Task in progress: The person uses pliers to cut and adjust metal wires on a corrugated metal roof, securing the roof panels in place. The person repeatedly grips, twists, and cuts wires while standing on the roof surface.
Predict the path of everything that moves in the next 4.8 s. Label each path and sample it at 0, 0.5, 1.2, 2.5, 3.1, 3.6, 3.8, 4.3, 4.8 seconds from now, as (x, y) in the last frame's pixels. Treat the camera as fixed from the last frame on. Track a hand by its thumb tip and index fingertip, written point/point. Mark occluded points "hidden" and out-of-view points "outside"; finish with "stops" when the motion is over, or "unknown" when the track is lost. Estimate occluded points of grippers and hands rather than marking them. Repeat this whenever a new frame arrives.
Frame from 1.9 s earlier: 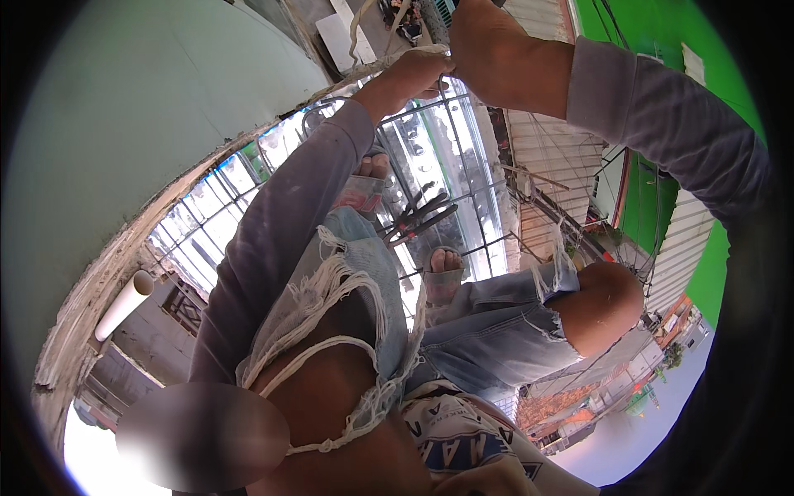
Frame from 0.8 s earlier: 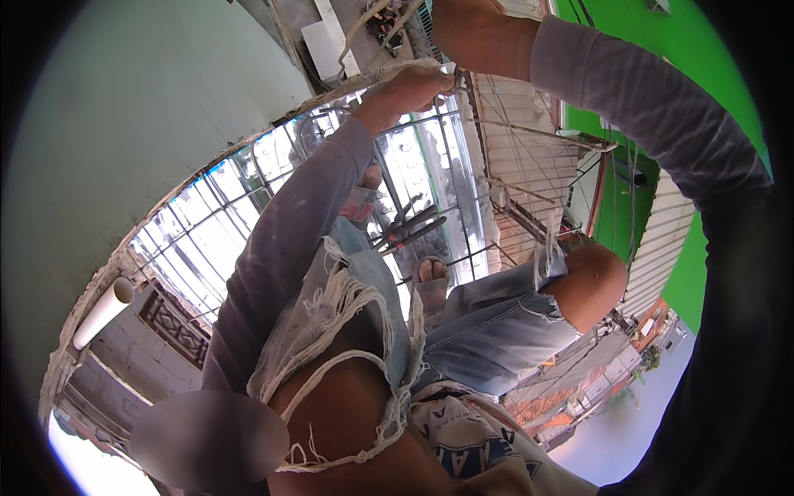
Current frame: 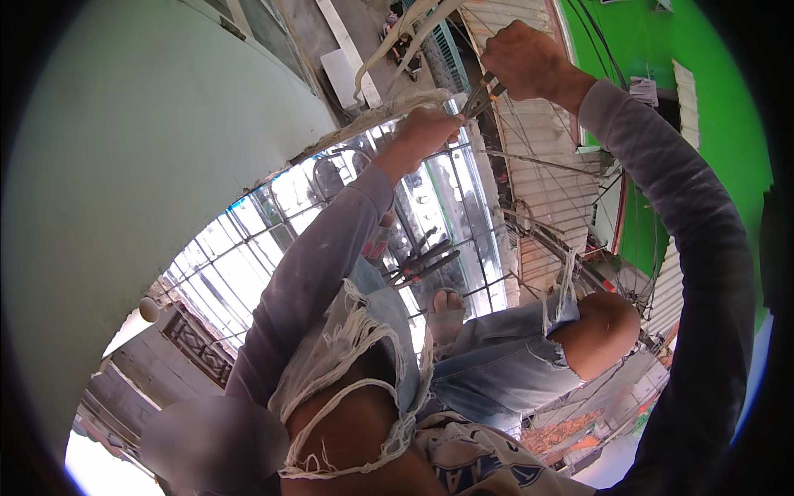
pincers with black and yellow handles: (484, 93) (482, 97) (476, 98) (474, 110) (478, 118) (476, 116) (475, 114) (530, 112) (606, 115)
long white cable: (403, 27) (403, 27) (403, 27) (403, 27) (403, 27) (403, 27) (403, 27) (403, 27) outside
short metal tie wire: (459, 118) (448, 124) (443, 125) (434, 130) (433, 127) (434, 128) (434, 128) (433, 104) (425, 92)
left hand: (460, 119)/(459, 129) (448, 131)/(452, 136) (444, 138)/(446, 136) (442, 134)/(439, 137) (438, 135)/(439, 138) (439, 135)/(438, 138) (440, 135)/(439, 138) (440, 113)/(441, 126) (463, 107)/(441, 118)
right hand: (514, 75)/(507, 68) (506, 77)/(507, 70) (506, 85)/(494, 64) (503, 111)/(503, 86) (503, 117)/(486, 92) (506, 115)/(491, 89) (505, 116)/(491, 87) (554, 138)/(542, 125) (595, 152)/(584, 137)

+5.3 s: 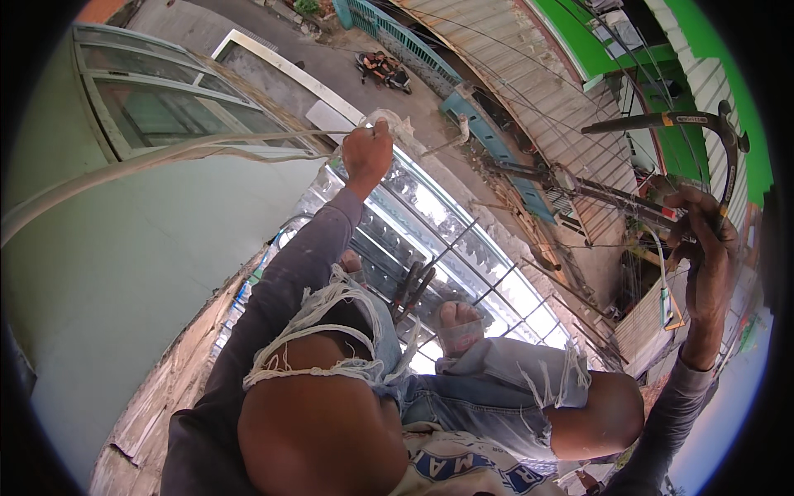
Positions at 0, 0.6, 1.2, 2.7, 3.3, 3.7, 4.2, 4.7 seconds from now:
pincers with black and yellow handles: (707, 136) (702, 258) (712, 335) (451, 287) (493, 263) (520, 245) (473, 256) (423, 264)
pincers with black and red handles: (411, 291) (411, 291) (417, 275) (413, 271) (406, 286) (463, 244) (458, 267) (416, 255)
long white cable: (161, 156) (151, 152) (311, 169) stops
short metal tie wire: (347, 130) (307, 136) hidden hidden hidden hidden hidden hidden
left hand: (381, 120)/(374, 143) (326, 143)/(342, 156) (425, 287)/(409, 272) (398, 292)/(390, 271) (388, 316)/(391, 299) (454, 289)/(442, 265) (464, 295)/(460, 272) (417, 237)/(439, 251)
right hand: (696, 205)/(679, 186) (727, 314)/(717, 260) (734, 342)/(731, 285) (455, 320)/(452, 317) (475, 287)/(476, 288) (498, 249)/(489, 255) (453, 291)/(455, 278) (426, 300)/(433, 279)

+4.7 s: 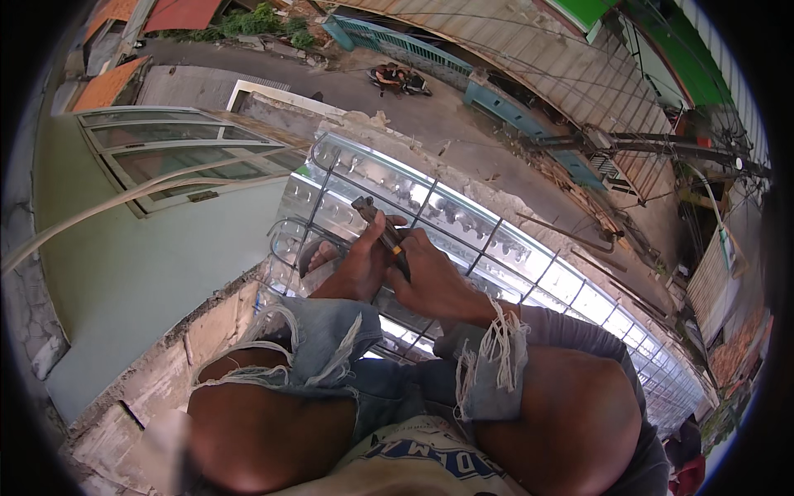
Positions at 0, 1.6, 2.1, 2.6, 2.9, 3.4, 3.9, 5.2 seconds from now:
pincers with black and yellow handles: (387, 238) (424, 249) (392, 276) (400, 250) (422, 264) (551, 328) (530, 354) hidden
pincers with black and red handles: (378, 231) (414, 240) (380, 274) (392, 242) (407, 257) (538, 324) hidden hidden
long white cable: (124, 198) (124, 198) (151, 186) (145, 188) (163, 179) (168, 177) (157, 180) hidden
short metal tie wire: hidden hidden (303, 145) (299, 115) (279, 113) (310, 122) (328, 123) hidden
left hand: (373, 213)/(407, 223) (405, 248)/(409, 233) (339, 159)/(338, 144) (333, 112)/(343, 134) (318, 96)/(324, 136) (303, 107)/(305, 138) (306, 107)/(307, 125) unknown
right hand: (394, 274)/(404, 252) (432, 280)/(440, 259) (418, 301)/(422, 277) (405, 286)/(413, 283) (437, 290)/(435, 275) (529, 366)/(535, 359) (514, 379)/(521, 376) (572, 303)/(580, 297)

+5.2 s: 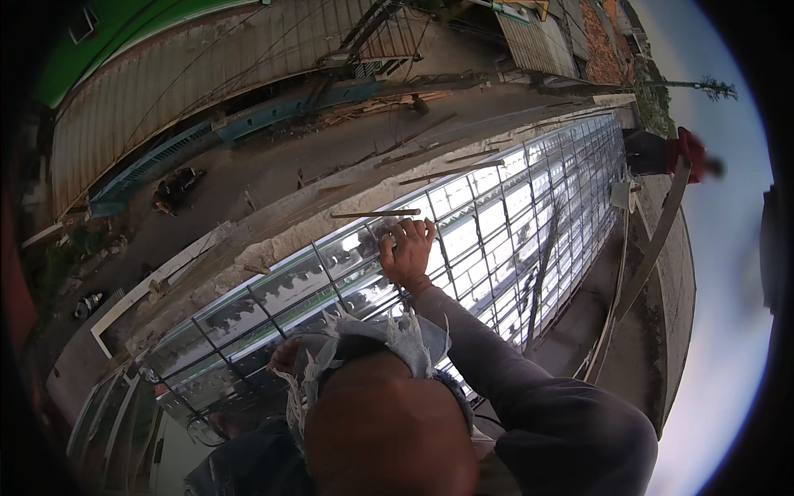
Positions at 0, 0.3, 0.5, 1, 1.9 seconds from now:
right hand: (388, 239)/(391, 226) (389, 242)/(392, 227) (385, 242)/(388, 226) (388, 244)/(390, 229) (448, 198)/(444, 170)

